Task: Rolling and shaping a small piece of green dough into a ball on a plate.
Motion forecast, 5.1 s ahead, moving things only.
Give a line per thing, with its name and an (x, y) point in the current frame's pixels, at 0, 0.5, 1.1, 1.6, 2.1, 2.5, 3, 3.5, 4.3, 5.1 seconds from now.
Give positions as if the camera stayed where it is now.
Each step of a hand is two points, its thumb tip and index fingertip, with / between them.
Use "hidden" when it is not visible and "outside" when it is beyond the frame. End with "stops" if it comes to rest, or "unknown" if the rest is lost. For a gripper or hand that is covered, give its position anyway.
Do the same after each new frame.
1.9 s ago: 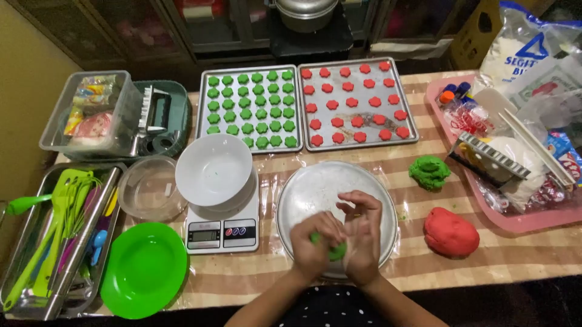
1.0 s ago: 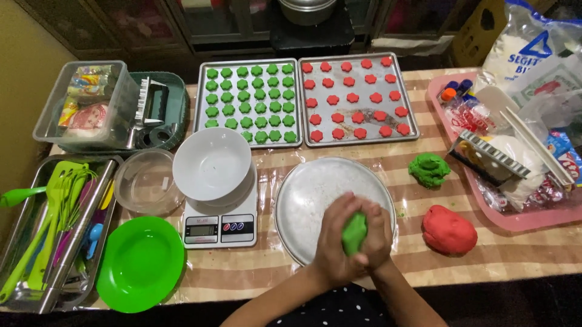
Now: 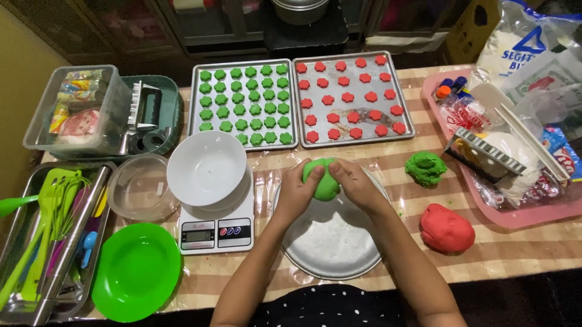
smooth green dough ball: (321, 178) (324, 181) (305, 180) (311, 179) (314, 176) (311, 173) (328, 180) (339, 170) (324, 174) (324, 171)
left hand: (324, 168)/(316, 179) (325, 174)/(317, 183) (285, 159)/(301, 166) (298, 158)/(304, 159) (338, 197)/(315, 156) (332, 185)/(321, 185) (331, 189)/(326, 187) (340, 191)/(330, 155) (318, 167)/(314, 165) (325, 180)/(324, 164)
right hand: (332, 162)/(330, 181) (330, 160)/(317, 174) (298, 203)/(302, 167) (310, 194)/(316, 189) (336, 170)/(324, 191) (340, 170)/(320, 163) (317, 178)/(316, 172) (340, 159)/(333, 152) (312, 180)/(314, 165) (321, 176)/(319, 154)

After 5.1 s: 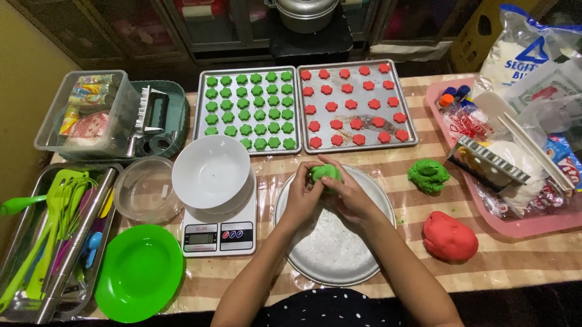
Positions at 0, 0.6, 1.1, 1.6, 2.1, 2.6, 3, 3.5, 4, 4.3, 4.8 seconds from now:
smooth green dough ball: (326, 175) (328, 176) (346, 194) (320, 188) (321, 196) (344, 171) (334, 185) (309, 191) (341, 169) (324, 173) (316, 173)
left hand: (326, 184)/(325, 168) (322, 185)/(324, 167) (342, 204)/(335, 175) (333, 182)/(332, 169) (301, 165)/(334, 160) (365, 165)/(366, 142) (330, 146)/(336, 174) (266, 148)/(286, 137) (348, 165)/(348, 132) (335, 151)/(345, 158) (281, 129)/(313, 112)
right hand: (323, 180)/(320, 158) (310, 188)/(309, 163) (347, 159)/(344, 185) (340, 202)/(328, 156) (308, 206)/(309, 175) (355, 151)/(338, 160) (348, 157)/(337, 141) (288, 196)/(285, 165) (362, 155)/(334, 156) (345, 165)/(323, 129) (288, 184)/(286, 146)

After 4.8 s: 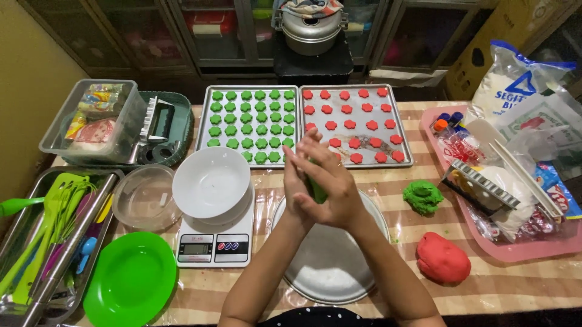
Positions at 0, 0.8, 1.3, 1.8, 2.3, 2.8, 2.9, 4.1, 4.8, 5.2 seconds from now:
smooth green dough ball: (316, 187) (355, 180) (321, 170) (335, 178) (345, 178) (342, 177) (341, 173) (322, 196) (344, 190) (308, 176)
left hand: (284, 143)/(316, 129) (365, 211)/(360, 154) (334, 165)/(331, 150) (334, 166)/(345, 155) (345, 193)/(343, 168) (354, 172)/(353, 156) (348, 170)/(347, 158) (290, 163)/(299, 136) (357, 187)/(356, 158) (284, 151)/(300, 161)
right hand: (289, 195)/(289, 159) (397, 148)/(356, 134) (312, 206)/(323, 141) (315, 205)/(325, 149) (346, 168)/(334, 162) (343, 173)/(333, 130) (347, 160)/(329, 134) (310, 198)/(299, 181) (368, 172)/(348, 171) (301, 197)/(303, 174)

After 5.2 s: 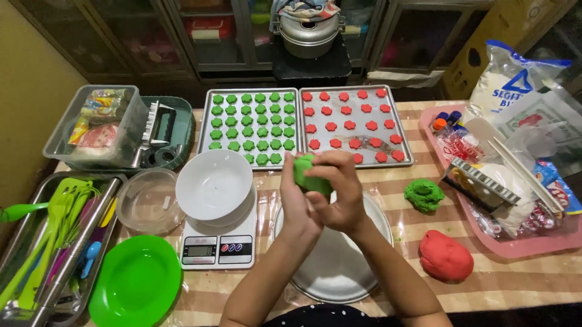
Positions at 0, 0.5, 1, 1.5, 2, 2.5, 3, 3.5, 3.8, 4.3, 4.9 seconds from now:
smooth green dough ball: (312, 175) (337, 190) (337, 203) (355, 196) (325, 207) (340, 207) (333, 198) (347, 219) (340, 223) (342, 207) (329, 202)
left hand: (288, 152)/(304, 161) (314, 159)/(330, 171) (318, 167)/(331, 133) (370, 191)/(362, 160) (312, 165)/(324, 194) (348, 200)/(353, 170) (328, 207)/(323, 198) (325, 184)/(347, 200) (327, 198)/(336, 147) (332, 193)/(350, 168) (303, 179)/(317, 198)
right hand: (306, 196)/(307, 173) (360, 213)/(333, 192) (323, 187)/(313, 180) (383, 170)/(352, 187) (336, 200)/(309, 165) (336, 197)/(332, 207) (348, 185)/(346, 172) (379, 208)/(344, 222) (333, 198)/(321, 202) (354, 188)/(333, 203) (346, 197)/(333, 154)

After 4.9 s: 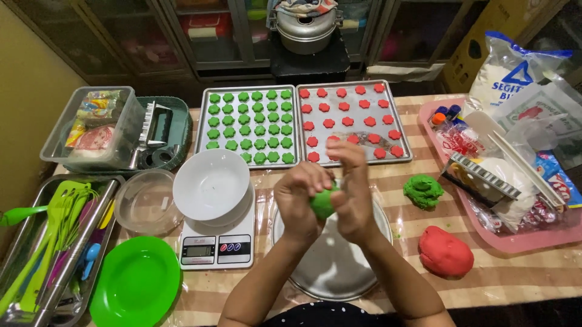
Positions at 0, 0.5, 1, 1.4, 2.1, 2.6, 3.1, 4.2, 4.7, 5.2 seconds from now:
smooth green dough ball: (324, 201) (341, 196) (326, 209) (313, 199) (355, 186) (325, 173) (328, 184) (320, 179) (313, 190) (307, 207)
left hand: (297, 178)/(312, 197) (343, 211)/(358, 173) (342, 192)/(344, 207) (285, 168)/(292, 137) (344, 180)/(366, 155) (327, 175)/(323, 133) (311, 166)/(314, 126) (301, 166)/(311, 149) (324, 173)/(323, 180) (300, 198)/(281, 148)
right hand: (340, 196)/(326, 152) (343, 176)/(359, 125) (357, 174)/(356, 120) (317, 184)/(297, 171) (380, 182)/(366, 153) (317, 175)/(317, 134) (319, 174)/(312, 154) (303, 194)/(319, 138) (324, 206)/(305, 153) (311, 203)/(292, 182)

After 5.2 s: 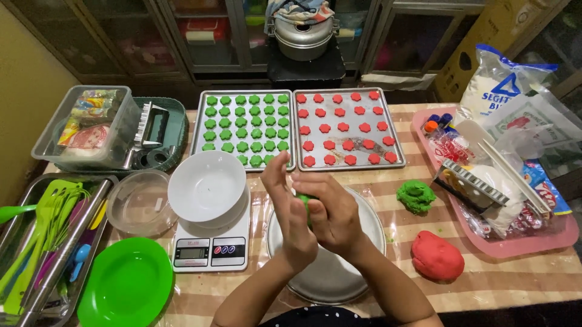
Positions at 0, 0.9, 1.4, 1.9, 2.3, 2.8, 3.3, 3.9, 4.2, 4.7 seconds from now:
smooth green dough ball: (306, 210) (322, 214) (313, 218) (327, 235) (322, 225) (345, 207) (321, 219) (345, 220) (331, 221) (312, 196)
left hand: (301, 200)/(282, 151) (315, 224)/(318, 231) (273, 181)/(292, 212) (318, 211)/(355, 171) (289, 176)/(318, 160) (361, 204)/(361, 169) (299, 189)/(314, 216) (364, 219)/(374, 174) (366, 219)/(367, 215) (296, 185)/(301, 139)
right hand: (311, 206)/(292, 185) (341, 203)/(311, 175) (320, 230)/(306, 206) (319, 219)/(322, 224) (316, 231)/(314, 218) (380, 223)/(351, 188) (339, 194)/(325, 150) (376, 207)/(382, 129) (378, 187)/(369, 143) (323, 185)/(297, 164)

